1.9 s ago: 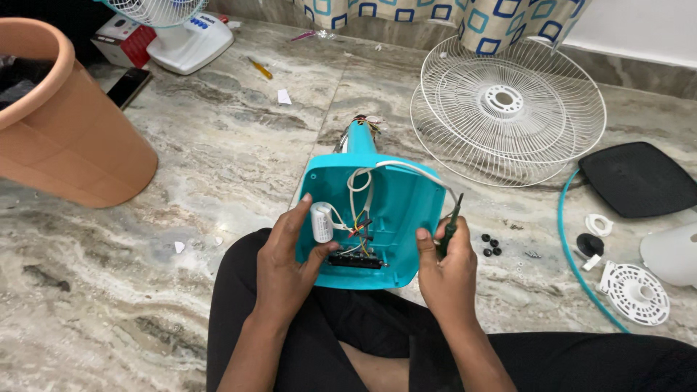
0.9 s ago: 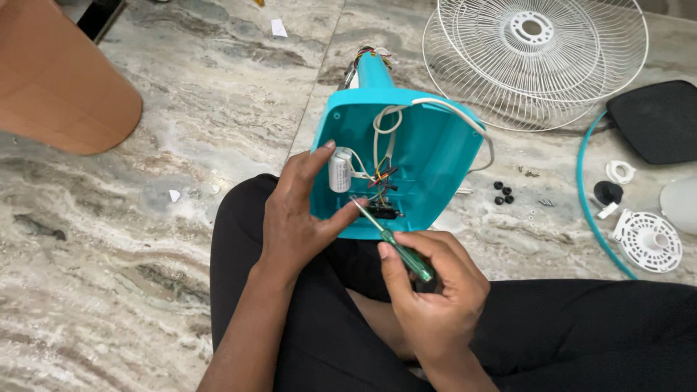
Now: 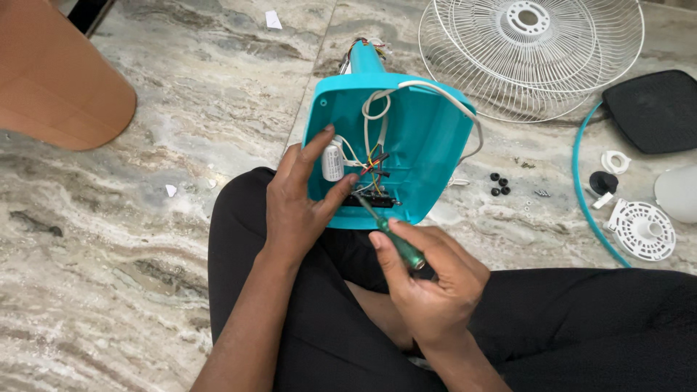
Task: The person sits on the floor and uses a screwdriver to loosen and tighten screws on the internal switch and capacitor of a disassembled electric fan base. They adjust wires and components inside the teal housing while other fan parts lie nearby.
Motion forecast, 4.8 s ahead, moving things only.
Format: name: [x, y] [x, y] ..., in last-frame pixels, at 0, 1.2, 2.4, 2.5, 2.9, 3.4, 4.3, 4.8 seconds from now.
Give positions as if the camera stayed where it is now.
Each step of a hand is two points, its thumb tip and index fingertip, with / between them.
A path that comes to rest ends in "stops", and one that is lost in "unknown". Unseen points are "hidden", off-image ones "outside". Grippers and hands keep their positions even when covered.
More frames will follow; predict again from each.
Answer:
teal fan base housing: [386, 149] [403, 157] [400, 154] stops
green screwdriver: [391, 231] [415, 233] [395, 227] [394, 226] [394, 226] [392, 227] [409, 208] [413, 203]
white cylindrical capacitor: [332, 160] [355, 175] [349, 173] [349, 172] [351, 172] [346, 170] stops
left hand: [357, 179]/[329, 127] [373, 190]/[359, 147] [364, 179]/[347, 144] [364, 180]/[348, 144] [368, 179]/[351, 146] [368, 165]/[341, 158] stops
right hand: [376, 237]/[394, 222] [394, 223]/[404, 206] [387, 230]/[400, 214] [387, 229]/[402, 214] [387, 226]/[400, 210] [382, 227]/[394, 210] [409, 216]/[416, 200] [409, 207]/[416, 194]

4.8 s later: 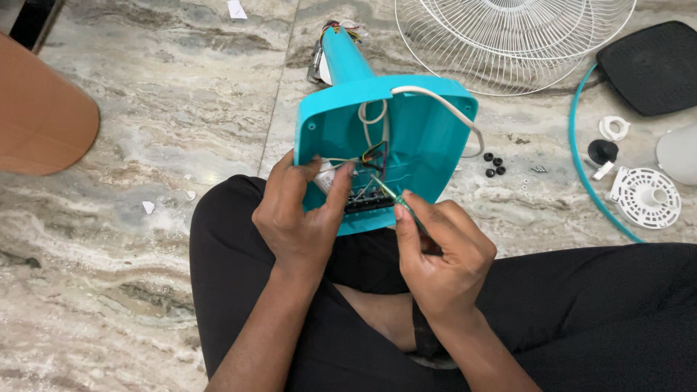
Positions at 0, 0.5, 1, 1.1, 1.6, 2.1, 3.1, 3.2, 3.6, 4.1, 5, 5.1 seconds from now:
green screwdriver: [404, 204] [420, 214] [396, 221] [395, 222] [389, 225] [388, 224] [387, 224] [388, 224] [386, 221] [377, 206] stops
left hand: [349, 165]/[318, 167] [343, 166]/[306, 159] [359, 189]/[347, 170] [356, 188]/[347, 168] [353, 186]/[350, 175] [354, 183]/[350, 173] [361, 186]/[356, 175] [362, 185]/[356, 174] [363, 185]/[358, 174] [360, 181]/[354, 172] stops
right hand: [400, 208]/[405, 193] [411, 209]/[419, 195] [385, 224]/[399, 210] [386, 225]/[398, 211] [377, 228]/[392, 211] [375, 229]/[394, 212] [374, 229]/[391, 211] [373, 230]/[388, 213] [375, 227]/[389, 213] [381, 224]/[377, 211] [378, 224]/[389, 214] [390, 219]/[388, 213]

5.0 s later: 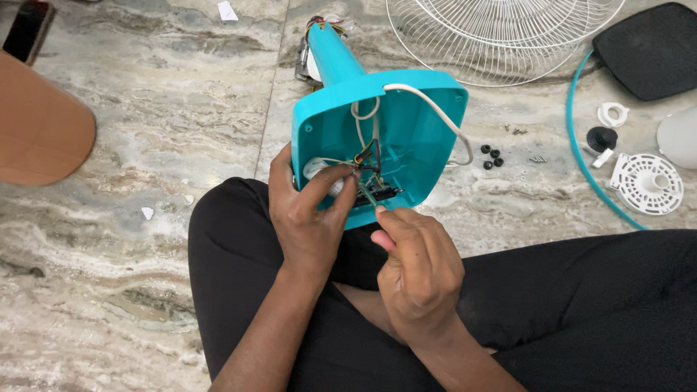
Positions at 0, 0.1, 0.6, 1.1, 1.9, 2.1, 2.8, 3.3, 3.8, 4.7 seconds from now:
teal fan base housing: [376, 144] [375, 145] [378, 144] [378, 143] [379, 144] [379, 144] [382, 147] [375, 145] [353, 126] [352, 126]
green screwdriver: [375, 203] [374, 204] [376, 204] [371, 200] [375, 202] [375, 202] [379, 217] [424, 195] [403, 174] [387, 201]
white cylindrical capacitor: [321, 173] [321, 174] [324, 173] [323, 174] [332, 183] [332, 183] [335, 185] [330, 182] [328, 171] [326, 174]
left hand: [354, 179]/[346, 166] [354, 179]/[346, 168] [356, 179]/[348, 168] [358, 177]/[348, 170] [357, 180]/[348, 167] [356, 180]/[348, 165] [358, 184]/[351, 167] [355, 179]/[344, 165] [355, 164]/[338, 150] [350, 167]/[338, 153]
right hand: [372, 223]/[382, 213] [384, 218]/[382, 211] [378, 216]/[384, 204] [384, 224]/[371, 202] [372, 215]/[386, 206] [368, 217]/[383, 204] [370, 224]/[383, 201] [428, 195]/[431, 187] [402, 175]/[406, 165] [385, 207]/[389, 190]

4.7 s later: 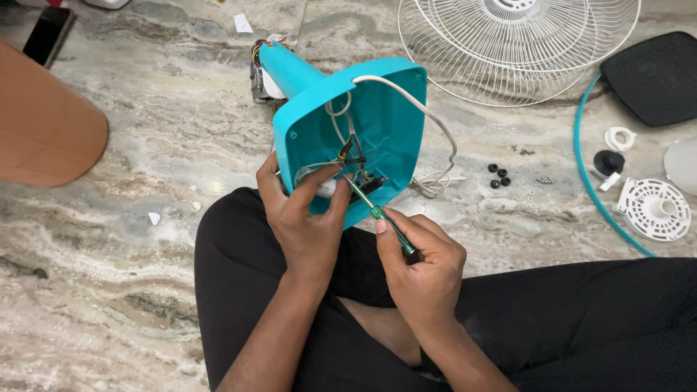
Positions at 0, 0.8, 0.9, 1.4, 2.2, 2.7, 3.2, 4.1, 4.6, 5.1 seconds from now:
green screwdriver: [381, 217] [378, 220] [377, 221] [377, 213] [371, 211] [367, 209] [360, 208] [361, 197] [356, 193] [355, 194]
right hand: [379, 223]/[384, 206] [376, 226]/[381, 207] [374, 226]/[379, 208] [365, 214]/[375, 197] [363, 216]/[374, 209] [358, 218]/[376, 206] [351, 226]/[368, 205] [360, 214]/[368, 197] [359, 216]/[360, 197] [363, 223]/[353, 198]

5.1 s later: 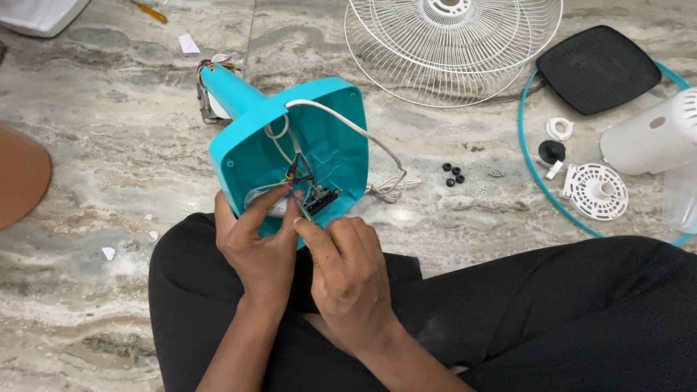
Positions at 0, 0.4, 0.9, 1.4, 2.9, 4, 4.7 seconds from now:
green screwdriver: [305, 213] [307, 212] [312, 217] [308, 212] [309, 217] [319, 230] [309, 224]
right hand: [316, 241]/[301, 218] [318, 238]/[316, 221] [315, 231]/[320, 215] [322, 237]/[317, 220] [309, 239]/[316, 221] [310, 248]/[323, 217] [307, 242]/[315, 230]

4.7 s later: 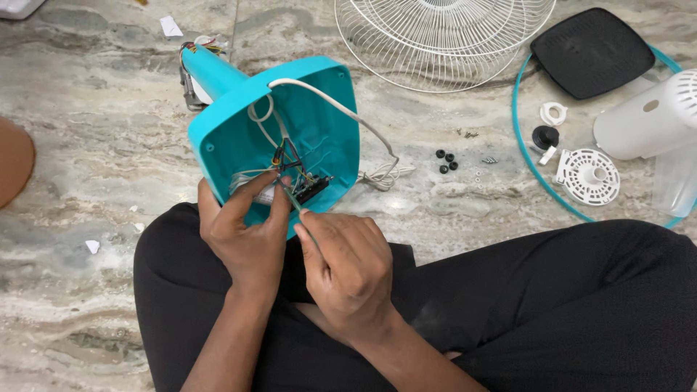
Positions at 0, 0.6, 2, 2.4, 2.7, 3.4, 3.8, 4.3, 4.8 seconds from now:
green screwdriver: [298, 209] [300, 209] [304, 214] [303, 213] [302, 214] [303, 208] [303, 208] [311, 216] [310, 217]
right hand: [297, 228]/[305, 215] [297, 232]/[304, 222] [310, 232]/[312, 222] [313, 236]/[309, 223] [297, 237]/[306, 222] [298, 231]/[309, 214] [310, 234]/[313, 215] [302, 230]/[323, 229] [298, 229]/[325, 239]

